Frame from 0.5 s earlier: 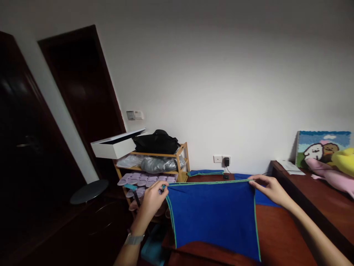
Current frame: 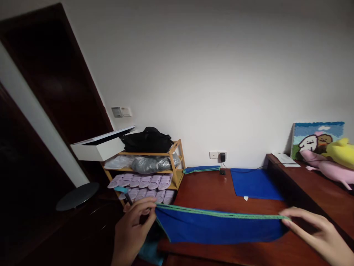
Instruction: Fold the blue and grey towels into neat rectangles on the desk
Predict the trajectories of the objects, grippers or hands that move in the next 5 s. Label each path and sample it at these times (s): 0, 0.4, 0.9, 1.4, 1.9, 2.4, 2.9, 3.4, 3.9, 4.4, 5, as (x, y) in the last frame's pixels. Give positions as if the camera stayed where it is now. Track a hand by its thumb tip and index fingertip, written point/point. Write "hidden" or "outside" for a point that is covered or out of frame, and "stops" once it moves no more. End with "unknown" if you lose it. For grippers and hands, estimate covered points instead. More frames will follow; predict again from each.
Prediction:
blue towel with green edging: (221, 227) (212, 227) (210, 221) (206, 221) (210, 221) (212, 217) (210, 214) stops
left hand: (154, 206)/(155, 206) (180, 188)/(182, 186) (192, 225)/(194, 214) (202, 229)/(203, 224) (204, 231)/(202, 218) (202, 211)/(202, 202) (217, 193)/(216, 186) (200, 189)/(198, 183) (217, 193)/(216, 186) (203, 190)/(201, 184) (200, 188)/(197, 183)
right hand: (283, 222)/(279, 215) (240, 188)/(240, 189) (220, 235)/(225, 222) (225, 213)/(227, 204) (222, 199)/(222, 192) (224, 196)/(226, 189) (224, 195)/(226, 189) (222, 193)/(225, 186) stops

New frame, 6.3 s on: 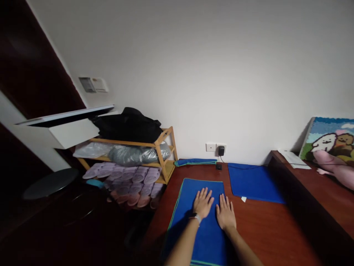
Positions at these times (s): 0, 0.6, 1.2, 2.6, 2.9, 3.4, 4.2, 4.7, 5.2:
left hand: (212, 199)/(211, 191) (208, 216)/(207, 203) (181, 221)/(178, 208) (181, 238)/(179, 222) (221, 242)/(221, 224) (177, 238)/(173, 223) (191, 209)/(187, 197) (186, 207)/(181, 196) (185, 206)/(182, 194)
right hand: (218, 206)/(221, 197) (219, 217)/(221, 206) (220, 224)/(223, 212) (219, 256)/(222, 237) (220, 257)/(221, 238) (219, 243)/(222, 227) (218, 218)/(222, 206) (218, 215)/(221, 204) (215, 195)/(217, 186)

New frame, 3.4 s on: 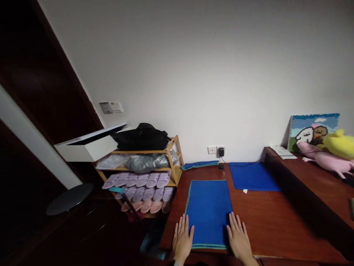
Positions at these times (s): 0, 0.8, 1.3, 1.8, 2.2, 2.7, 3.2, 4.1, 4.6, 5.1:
blue towel with green edging: (209, 211) (209, 211) (209, 211) (209, 211) (204, 209) (204, 210) (213, 220) (208, 219) (207, 207) (203, 212)
plain blue towel with white tag: (253, 177) (253, 177) (253, 177) (253, 177) (253, 177) (253, 177) (253, 177) (253, 177) (252, 174) (260, 193)
left hand: (192, 226)/(186, 215) (200, 202)/(195, 193) (196, 201)/(191, 193) (195, 201)/(191, 191) (218, 220)/(216, 204) (210, 255)/(215, 240) (192, 262)/(197, 256) (193, 203)/(191, 195) (191, 201)/(192, 193) (187, 231)/(189, 216)
right hand: (226, 224)/(228, 213) (224, 206)/(226, 197) (223, 204)/(225, 196) (220, 188)/(221, 182) (222, 189)/(222, 184) (229, 203)/(229, 195) (248, 243)/(244, 229) (221, 196)/(222, 188) (236, 185)/(235, 179) (244, 215)/(245, 204)

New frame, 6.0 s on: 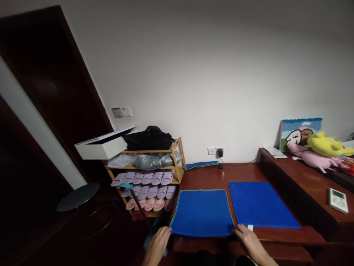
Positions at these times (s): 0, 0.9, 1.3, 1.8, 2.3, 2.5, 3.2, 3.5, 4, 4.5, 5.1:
blue towel with green edging: (202, 212) outside (278, 234) (264, 161) (261, 199) (257, 200) (251, 178) (249, 173) stops
second blue towel with green edging: (201, 164) (201, 164) (201, 164) (201, 164) (201, 164) (201, 164) (201, 164) (201, 164) (200, 163) (206, 180) (218, 211)
left hand: (169, 232)/(173, 230) (196, 246)/(196, 251) (223, 191)/(221, 192) (234, 163)/(233, 164) (238, 221)/(242, 222) (231, 215)/(235, 219) (193, 199)/(192, 194) (193, 201)/(192, 194) (192, 204)/(192, 195) (192, 200)/(192, 194) (230, 232)/(227, 233)

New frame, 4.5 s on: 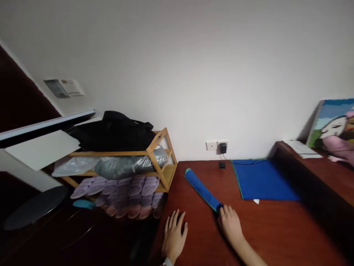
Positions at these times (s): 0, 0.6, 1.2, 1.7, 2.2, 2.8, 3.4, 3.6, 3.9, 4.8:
second blue towel with green edging: (204, 191) outside outside outside outside (243, 197) (228, 228) (228, 228) (226, 231) (220, 227)
left hand: (183, 222)/(184, 211) outside unknown
right hand: (223, 213)/(219, 208) outside unknown

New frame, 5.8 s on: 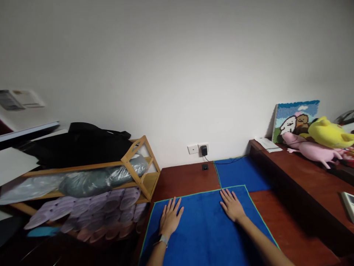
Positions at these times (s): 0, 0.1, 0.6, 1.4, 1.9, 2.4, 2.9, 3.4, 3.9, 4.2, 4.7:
second blue towel with green edging: (205, 232) (205, 232) (205, 232) (205, 232) (208, 224) stops
left hand: (182, 208)/(180, 198) (182, 208)/(180, 198) (180, 202)/(179, 193) (181, 202)/(180, 192) (181, 197)/(180, 189) (184, 198)/(183, 189) (182, 201)/(182, 194) (181, 218)/(180, 206) (181, 218)/(179, 206) (190, 219)/(187, 206) (184, 235)/(180, 220)
right hand: (220, 202)/(219, 191) (230, 198)/(229, 189) (227, 195)/(225, 185) (237, 193)/(236, 185) (241, 178)/(240, 179) (205, 198)/(204, 188) (224, 194)/(224, 184) (205, 212)/(206, 198) (237, 204)/(237, 192) (237, 203)/(237, 192) (210, 228)/(210, 213)

